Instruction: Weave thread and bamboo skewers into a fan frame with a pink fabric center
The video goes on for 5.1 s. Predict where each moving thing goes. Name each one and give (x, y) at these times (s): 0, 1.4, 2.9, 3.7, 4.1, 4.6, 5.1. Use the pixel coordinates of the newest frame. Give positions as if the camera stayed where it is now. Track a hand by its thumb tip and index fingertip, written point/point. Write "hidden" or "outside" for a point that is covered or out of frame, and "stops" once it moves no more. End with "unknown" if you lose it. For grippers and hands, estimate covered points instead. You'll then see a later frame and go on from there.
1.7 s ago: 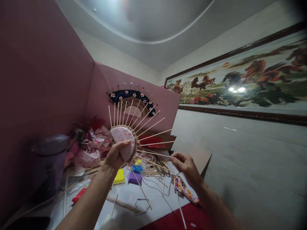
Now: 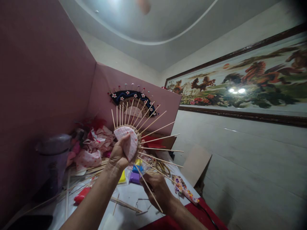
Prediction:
thin jute twine: (144, 170) (156, 175) (177, 167) (181, 162) (182, 163) (184, 165) (185, 163)
left hand: (131, 136)/(135, 133) (132, 141)/(133, 138) (134, 145)/(135, 141) stops
right hand: (143, 182)/(142, 189) (161, 185)/(160, 191) (189, 176)/(187, 180) (192, 171)/(191, 174) (193, 173)/(191, 175) (194, 174)/(193, 176) (197, 171)/(195, 173)

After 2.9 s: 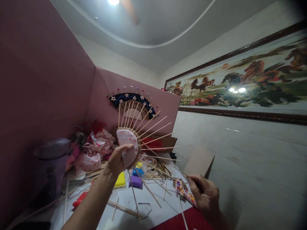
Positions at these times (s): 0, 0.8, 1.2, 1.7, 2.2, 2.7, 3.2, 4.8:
thin jute twine: (177, 169) (181, 165) (182, 166) (184, 167) (185, 165) (188, 161) (188, 161) hidden
right hand: (189, 179)/(187, 183) (192, 174)/(191, 177) (193, 175)/(191, 178) (195, 177)/(193, 178) (197, 174)/(195, 176) (199, 170)/(197, 172) (199, 168)/(197, 171) unknown

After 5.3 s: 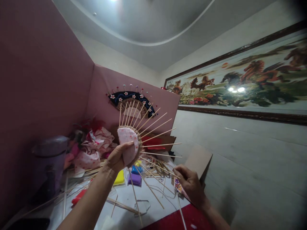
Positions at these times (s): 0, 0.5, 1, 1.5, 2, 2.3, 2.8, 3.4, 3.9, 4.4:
thin jute twine: (166, 169) (175, 162) (146, 180) (139, 181) (152, 177) (165, 174) (167, 175) (135, 187) (131, 182) (139, 175)
left hand: (133, 144)/(135, 141) (133, 145)/(134, 141) (132, 142)/(134, 138) (134, 140)/(136, 138) (132, 137)/(135, 137) (132, 139)/(134, 137) (129, 138)/(131, 136) (133, 138)/(136, 137) (136, 144)/(137, 138) (136, 139)/(141, 138)
right hand: (174, 170)/(174, 176) (186, 167)/(185, 170) (151, 192)/(152, 200) (140, 197)/(140, 205) (157, 184)/(157, 191) (175, 176)/(175, 183) (172, 184)/(169, 185) (139, 203)/(135, 208) (133, 193)/(129, 195) (138, 182)/(134, 188)

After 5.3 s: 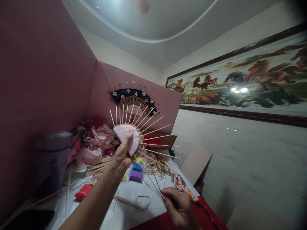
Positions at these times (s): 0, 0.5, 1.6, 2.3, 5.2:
bamboo skewer fan frame with pink fabric center: (131, 137) (135, 137) (141, 138) (142, 139) (118, 160)
thin jute twine: (156, 182) (146, 180) (144, 171) (150, 168) (155, 188)
left hand: (135, 135)/(138, 135) (136, 134)/(141, 135) (137, 134)/(146, 133) (140, 137)/(144, 136) (125, 168)/(123, 162)
right hand: (164, 196)/(160, 197) (150, 195)/(146, 200) (132, 189)/(129, 193) (147, 155)/(143, 157) outside

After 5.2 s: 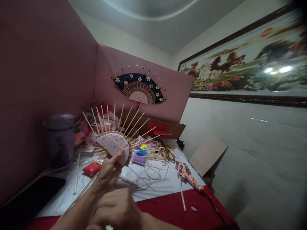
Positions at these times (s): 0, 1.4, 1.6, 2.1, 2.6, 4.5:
bamboo skewer fan frame with pink fabric center: (117, 143) (122, 147) (123, 148) (122, 149) (124, 150) (164, 134)
thin jute twine: (153, 171) hidden (140, 171) (137, 173) (137, 176) (146, 190)
left hand: (123, 151)/(122, 145) (128, 154)/(129, 150) (127, 154)/(126, 149) (125, 154)/(125, 149) (129, 158)/(129, 152) unknown

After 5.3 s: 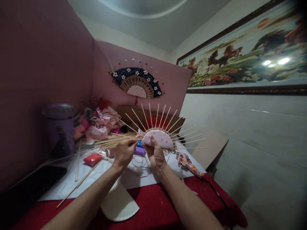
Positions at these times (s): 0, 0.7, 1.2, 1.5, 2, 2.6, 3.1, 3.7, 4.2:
thin jute twine: (138, 157) (139, 158) (138, 160) (138, 160) (135, 138) (136, 158) (138, 161) (137, 163) (138, 164)
left hand: (138, 143)/(140, 144) (140, 145)/(142, 145) (140, 141)/(140, 145) (140, 143)/(141, 144) (128, 137)/(128, 137) (129, 148)/(130, 150) (137, 151)/(141, 147) (142, 143)/(141, 144) (142, 145)/(140, 141)
right hand: (150, 136)/(151, 136) (154, 136)/(148, 136) (149, 138)/(145, 139) (148, 138)/(145, 139) (155, 135)/(152, 136) (161, 133)/(156, 136) (157, 133)/(152, 135) (153, 136)/(148, 135) (152, 137)/(147, 136)

